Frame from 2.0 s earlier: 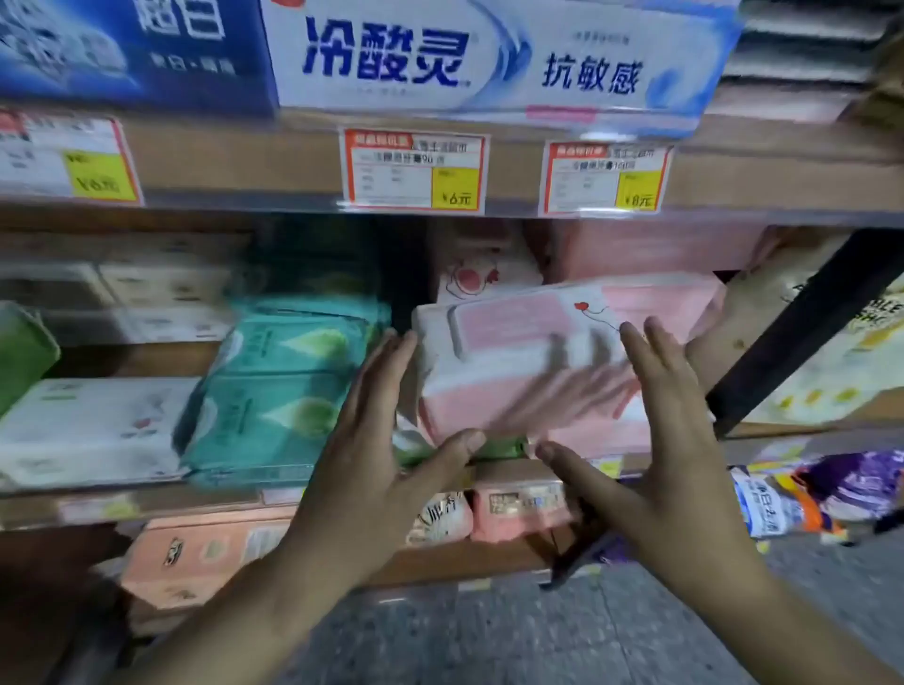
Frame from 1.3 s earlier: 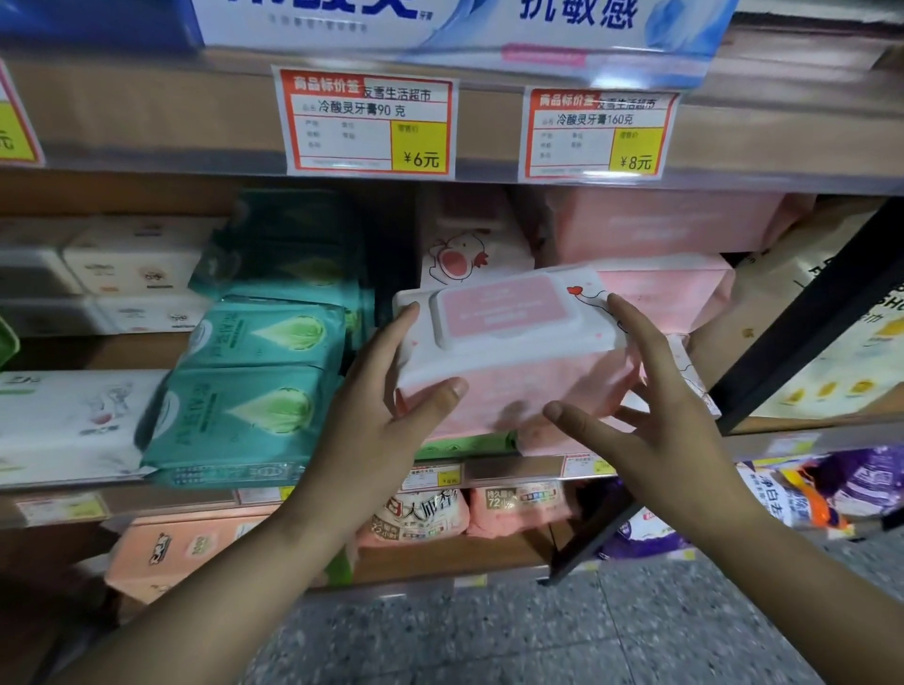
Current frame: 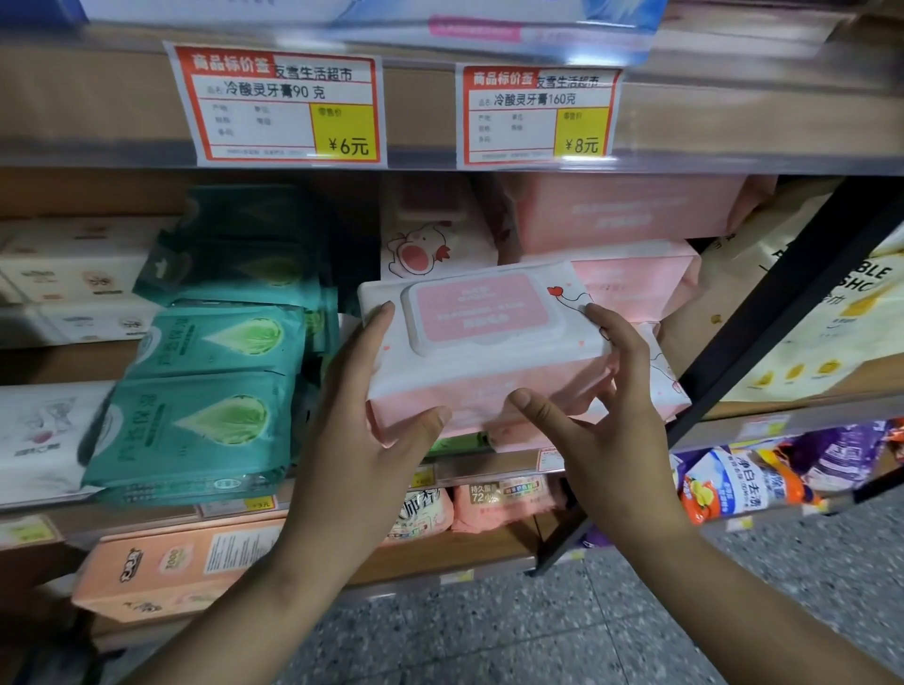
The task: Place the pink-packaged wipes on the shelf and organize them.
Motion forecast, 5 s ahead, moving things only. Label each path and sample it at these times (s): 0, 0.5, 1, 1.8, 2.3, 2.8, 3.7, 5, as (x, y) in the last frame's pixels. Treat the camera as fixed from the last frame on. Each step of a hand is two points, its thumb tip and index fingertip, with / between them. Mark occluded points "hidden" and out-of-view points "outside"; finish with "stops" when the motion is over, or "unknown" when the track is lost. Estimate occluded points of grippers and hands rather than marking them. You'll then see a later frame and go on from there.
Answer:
pink and white wipes pack with pink lid: (487, 346) (512, 347) (598, 337) (637, 328) (635, 326) (633, 336) stops
left hand: (442, 412)/(394, 305) (465, 410)/(427, 301) (547, 398)/(525, 291) (571, 399)/(548, 287) (565, 383)/(540, 280) (558, 225)/(496, 238) (564, 186)/(523, 178) (544, 196)/(498, 157)
right hand: (517, 396)/(579, 311) (541, 395)/(607, 311) (625, 387)/(698, 306) (691, 377)/(813, 308) (687, 366)/(780, 313) (691, 288)/(749, 212) (647, 195)/(673, 198) (718, 260)/(731, 183)

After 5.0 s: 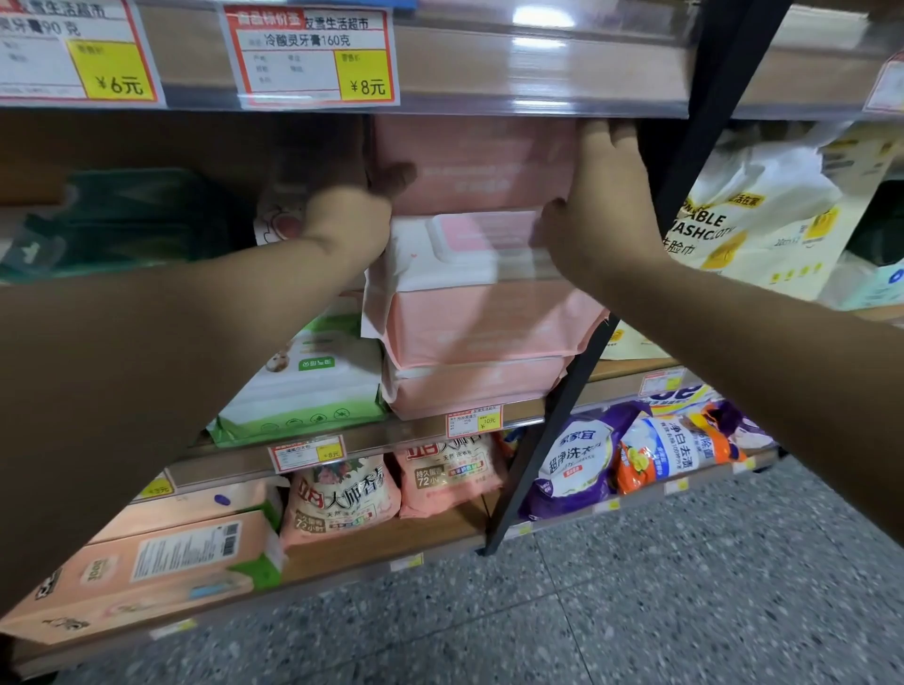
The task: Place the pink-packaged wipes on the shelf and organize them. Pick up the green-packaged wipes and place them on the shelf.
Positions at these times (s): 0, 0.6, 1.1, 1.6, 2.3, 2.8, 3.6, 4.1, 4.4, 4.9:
left hand: (410, 161)/(367, 127) (391, 165)/(374, 181) (383, 177)/(356, 167) (361, 204)/(329, 161) (0, 365)/outside outside outside outside outside outside
right hand: (570, 214)/(576, 143) (545, 264)/(593, 199) (529, 248)/(587, 189) (469, 261)/(539, 168) (142, 326)/(252, 216) outside outside outside outside outside

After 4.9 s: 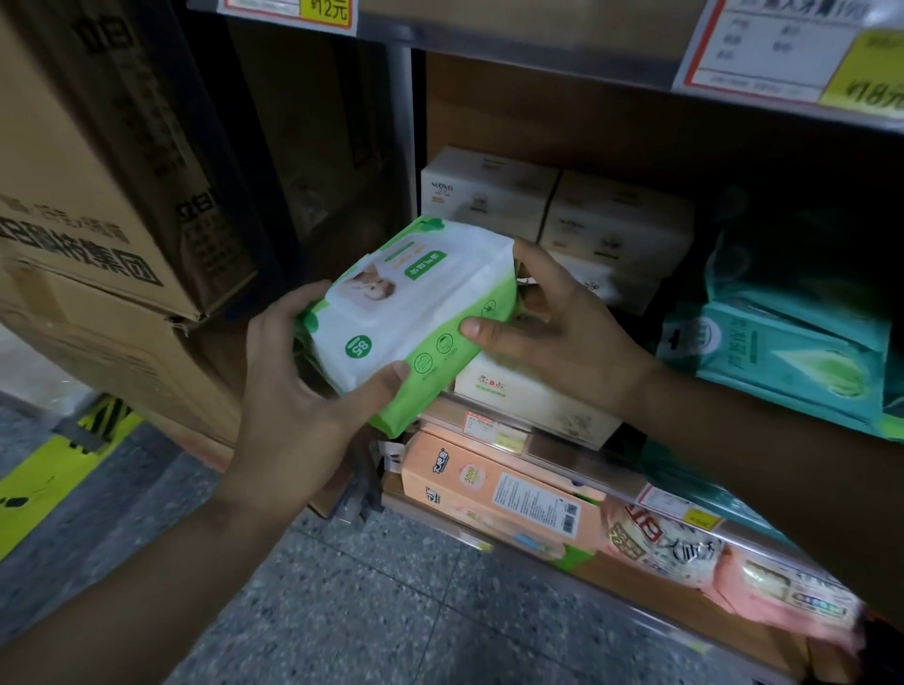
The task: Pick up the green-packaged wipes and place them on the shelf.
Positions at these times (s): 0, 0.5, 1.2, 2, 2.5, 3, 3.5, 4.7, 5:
green and white baby wipes pack: (410, 318) (524, 342) (765, 358) outside outside outside outside outside outside
left hand: (403, 371)/(340, 289) (483, 390)/(457, 267) (846, 404)/(703, 235) outside outside outside outside outside outside
right hand: (468, 326)/(476, 258) (594, 371)/(587, 256) outside outside outside outside outside outside outside

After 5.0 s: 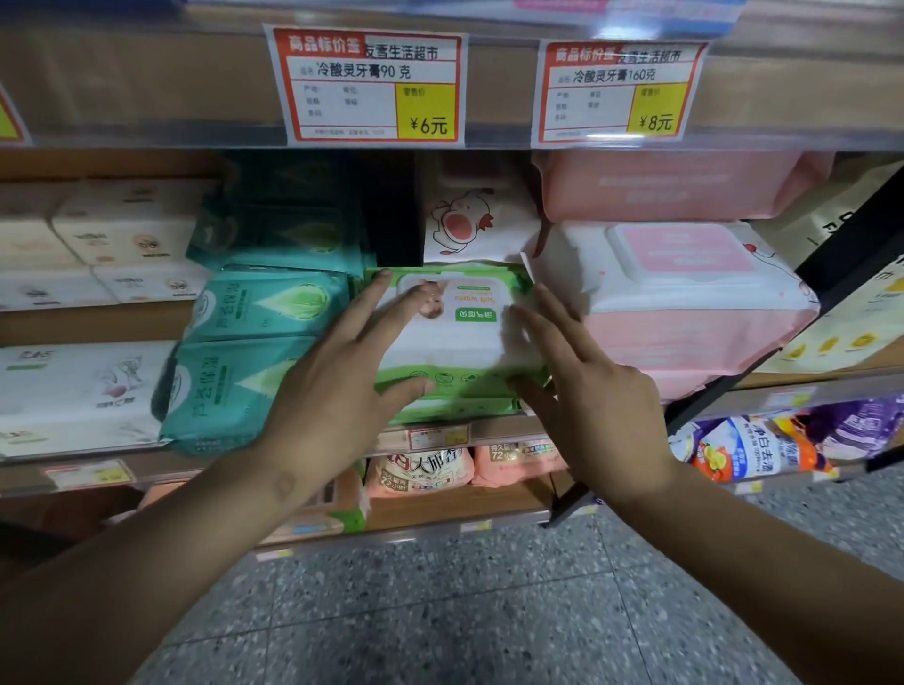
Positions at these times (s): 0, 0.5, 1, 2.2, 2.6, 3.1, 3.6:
left hand: (432, 381)/(434, 280) (430, 367)/(392, 264) (426, 359)/(389, 265) (417, 359)/(374, 269) (414, 361)/(374, 266) (413, 368)/(378, 270) (415, 371)/(372, 279)
right hand: (514, 381)/(521, 311) (525, 367)/(520, 298) (541, 383)/(511, 306) (525, 404)/(497, 312) (526, 453)/(511, 425) (514, 360)/(530, 430) (525, 377)/(522, 436)

